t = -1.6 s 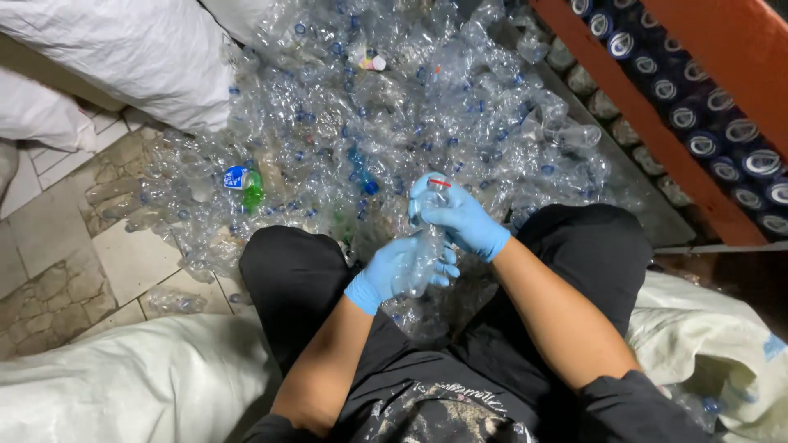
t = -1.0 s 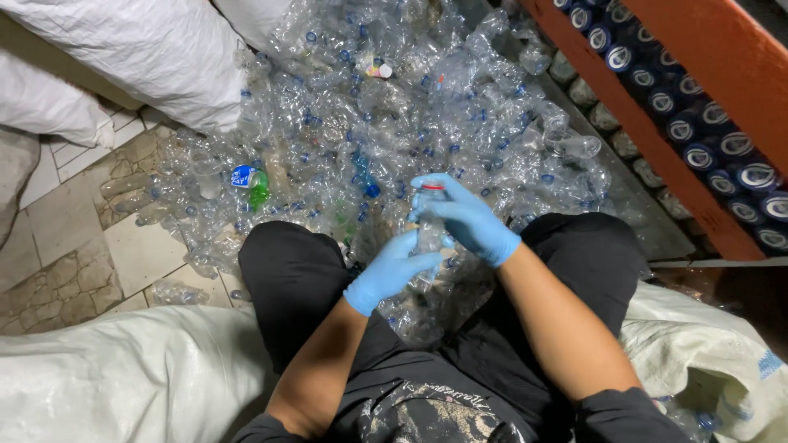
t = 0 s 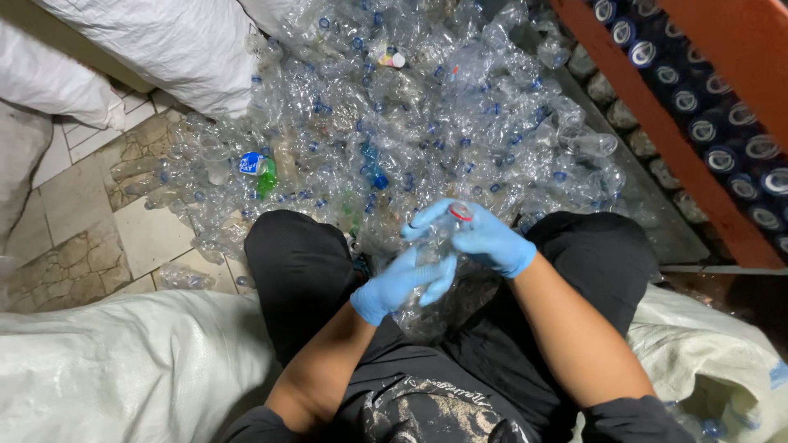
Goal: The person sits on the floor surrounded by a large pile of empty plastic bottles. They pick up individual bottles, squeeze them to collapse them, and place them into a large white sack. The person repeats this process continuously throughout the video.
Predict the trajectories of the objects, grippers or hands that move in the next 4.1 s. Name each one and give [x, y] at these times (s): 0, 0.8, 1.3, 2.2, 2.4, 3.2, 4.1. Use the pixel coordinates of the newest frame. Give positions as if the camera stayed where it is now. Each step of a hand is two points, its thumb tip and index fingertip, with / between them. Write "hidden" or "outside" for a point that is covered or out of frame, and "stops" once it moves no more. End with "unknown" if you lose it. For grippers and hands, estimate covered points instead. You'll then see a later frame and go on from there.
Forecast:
clear bottle with red neck ring: [437, 244] [422, 225] [422, 209] [724, 423] [680, 412] hidden hidden
white woven sack with pink and blue stripes: [712, 359] [712, 359] [712, 359] [712, 359] [712, 359] [701, 421] [711, 345]
left hand: [449, 264]/[452, 280] [442, 249]/[443, 231] [445, 242]/[442, 222] [447, 286]/[448, 271] [439, 282]/[440, 269] [438, 279]/[437, 265] [370, 165]/[366, 166]
right hand: [450, 243]/[417, 223] [407, 209]/[411, 208] [406, 200]/[412, 190] [728, 420]/[780, 440] [652, 412]/[719, 434] outside [504, 192]/[508, 167]

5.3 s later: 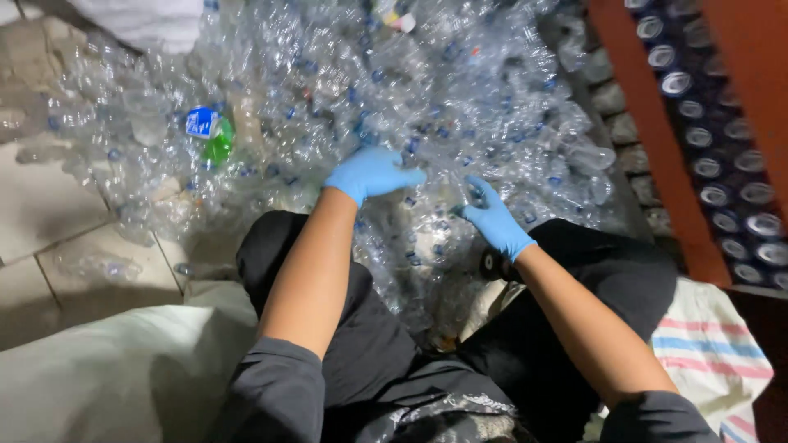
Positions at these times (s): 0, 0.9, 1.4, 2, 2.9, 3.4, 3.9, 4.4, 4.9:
small clear bottle with blue neck ring: [458, 197] [514, 311] [464, 245] [524, 348] [458, 250] [544, 364] [500, 278] [493, 266] [456, 247]
left hand: [430, 183]/[404, 176] [461, 316]/[543, 326] [488, 278]/[486, 277] [504, 348]/[521, 374] [483, 290]/[473, 300] [535, 392]/[524, 396] [493, 299]/[478, 300] [505, 286]/[490, 282] [458, 276]/[449, 263]
right hand: [446, 208]/[462, 176] [552, 266]/[510, 243] [453, 222]/[461, 219] [582, 311]/[513, 297] [457, 206]/[463, 220] [606, 332]/[555, 336] [518, 230]/[517, 253] [497, 224]/[500, 240] [470, 232]/[470, 231]

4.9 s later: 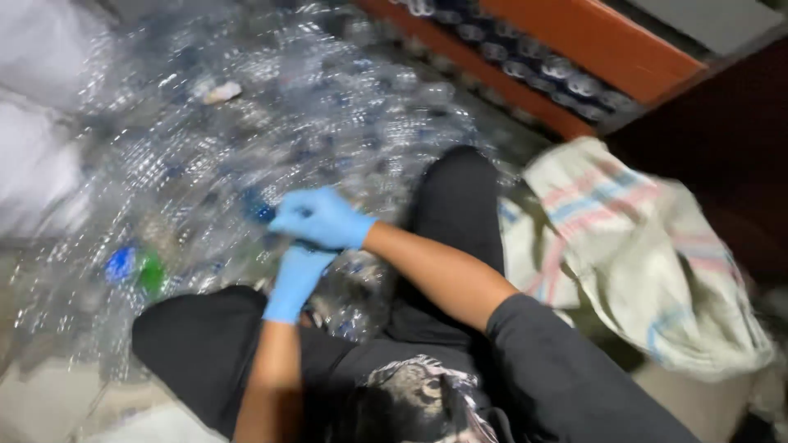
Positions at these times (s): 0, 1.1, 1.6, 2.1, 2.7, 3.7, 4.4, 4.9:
small clear bottle with blue neck ring: [305, 234] [693, 261] [671, 256] hidden hidden hidden hidden hidden
brownish clear bottle with blue neck ring: hidden hidden hidden hidden hidden [314, 195] [272, 147] [286, 158]
white woven sack with pink and blue stripes: [634, 258] [598, 256] [602, 251] [610, 253] [544, 166] stops
left hand: [341, 255]/[336, 248] [370, 259]/[372, 254] [374, 261]/[374, 257] [369, 262]/[369, 257] [261, 198]/[263, 187] [216, 174]/[218, 170] [259, 152]/[263, 150] [310, 166]/[312, 178]
right hand: [276, 218]/[285, 216] [702, 255]/[700, 252] [674, 279]/[681, 268] [570, 243]/[573, 245] [506, 134]/[522, 104] [308, 211]/[312, 189] [263, 144]/[266, 124] [263, 126]/[263, 116]

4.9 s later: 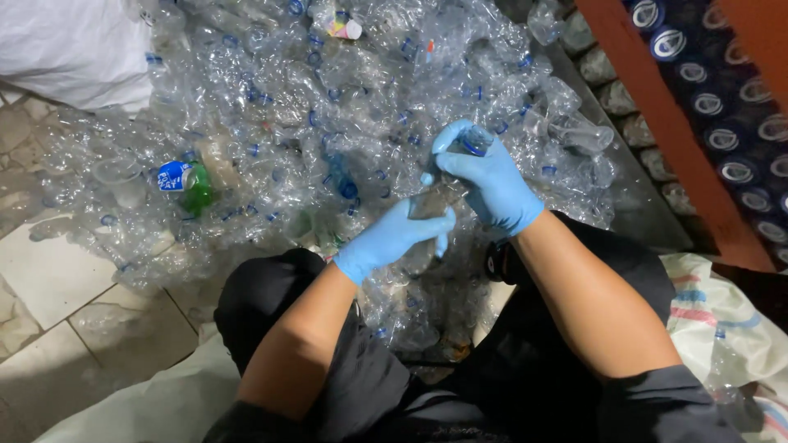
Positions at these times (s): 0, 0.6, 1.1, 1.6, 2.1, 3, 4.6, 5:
brownish clear bottle with blue neck ring: [437, 207] [446, 218] [448, 247] [446, 162] [456, 243] outside hidden hidden
green plastic bottle: [197, 190] [197, 190] [197, 190] [197, 190] [197, 190] [197, 190] [197, 190] [286, 187]
blue and white drink can: [175, 176] [175, 176] [175, 176] [175, 176] [175, 176] [175, 176] [175, 176] [223, 178]
heap of clear plastic bottles: [357, 129] [357, 129] [357, 129] [357, 129] [357, 129] [357, 129] [357, 129] [375, 147]
left hand: [458, 225]/[453, 237] [464, 260]/[456, 268] [468, 282]/[477, 273] [424, 197]/[416, 140] [461, 304]/[474, 282] [398, 249]/[394, 223] [175, 226]/[172, 214] [270, 191]/[263, 194]
right hand: [431, 165]/[431, 146] [452, 195]/[445, 183] [475, 216]/[457, 208] [466, 125]/[475, 123] [462, 237]/[451, 214] outside unknown

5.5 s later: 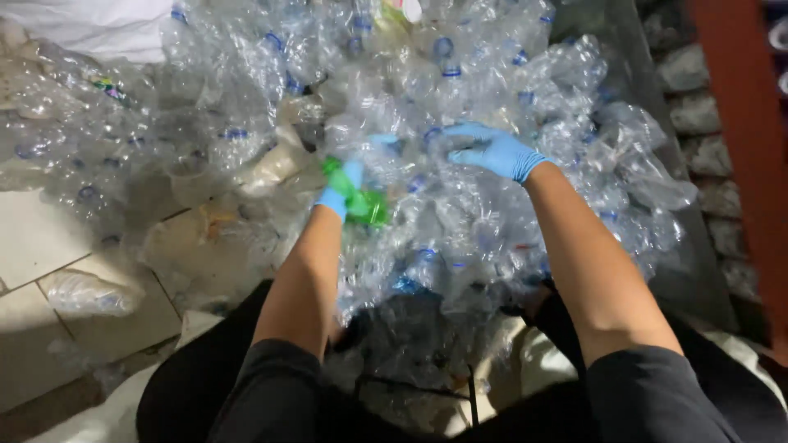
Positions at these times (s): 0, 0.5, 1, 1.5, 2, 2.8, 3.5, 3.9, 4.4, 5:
large crumpled clear bottle with blue neck: hidden hidden hidden hidden hidden [498, 289] [475, 271] [516, 326] outside outside
green plastic bottle: [357, 197] [379, 276] stops
blue and white drink can: [251, 149] [268, 147] [268, 147] hidden hidden hidden hidden hidden hidden hidden
heap of clear plastic bottles: [425, 160] [456, 168] [456, 168] [471, 175] [466, 173] [400, 149] stops
left hand: [387, 152]/[379, 145] [424, 216]/[433, 188] [275, 199]/[252, 205] [326, 194]/[313, 194] [386, 184]/[381, 176] [440, 280]/[440, 244] [418, 262]/[416, 231] [471, 329]/[427, 234] [359, 331]/[381, 307] [366, 385]/[412, 317]
right hand: [449, 162]/[443, 133] [592, 189]/[598, 177] [661, 266]/[651, 281] [612, 231]/[616, 234] [550, 158]/[548, 153] [507, 204]/[517, 190] [502, 239]/[524, 209] [555, 285]/[553, 237] [486, 405]/[471, 313] [497, 417]/[438, 357]

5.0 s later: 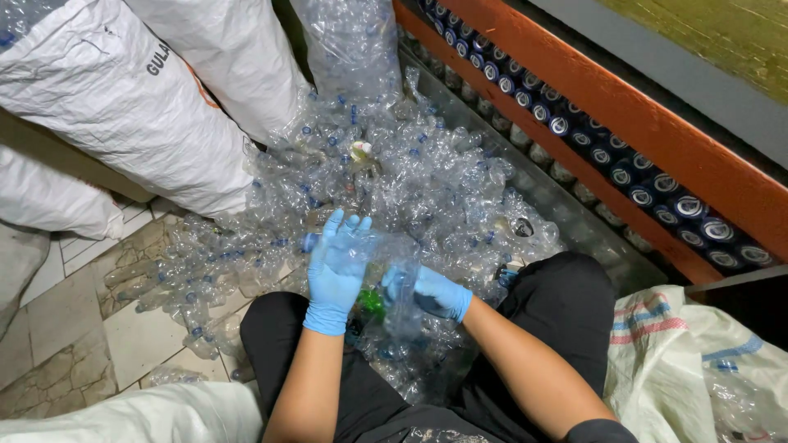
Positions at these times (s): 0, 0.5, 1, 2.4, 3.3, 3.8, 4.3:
large crumpled clear bottle with blue neck: [382, 255] [390, 255] [384, 263] [375, 270] [345, 270] [380, 319] [370, 272]
left hand: [316, 236]/[339, 215] [324, 225]/[335, 225] [331, 236]/[335, 237] [329, 244]/[347, 221] [328, 234]/[312, 231] [353, 306]/[350, 283] [362, 228]/[341, 236]
right hand: [412, 289]/[384, 281] [423, 295]/[396, 294] [427, 299]/[411, 289] [426, 303]/[419, 296] [396, 286]/[391, 270] [420, 345]/[366, 362] [394, 300]/[390, 298]

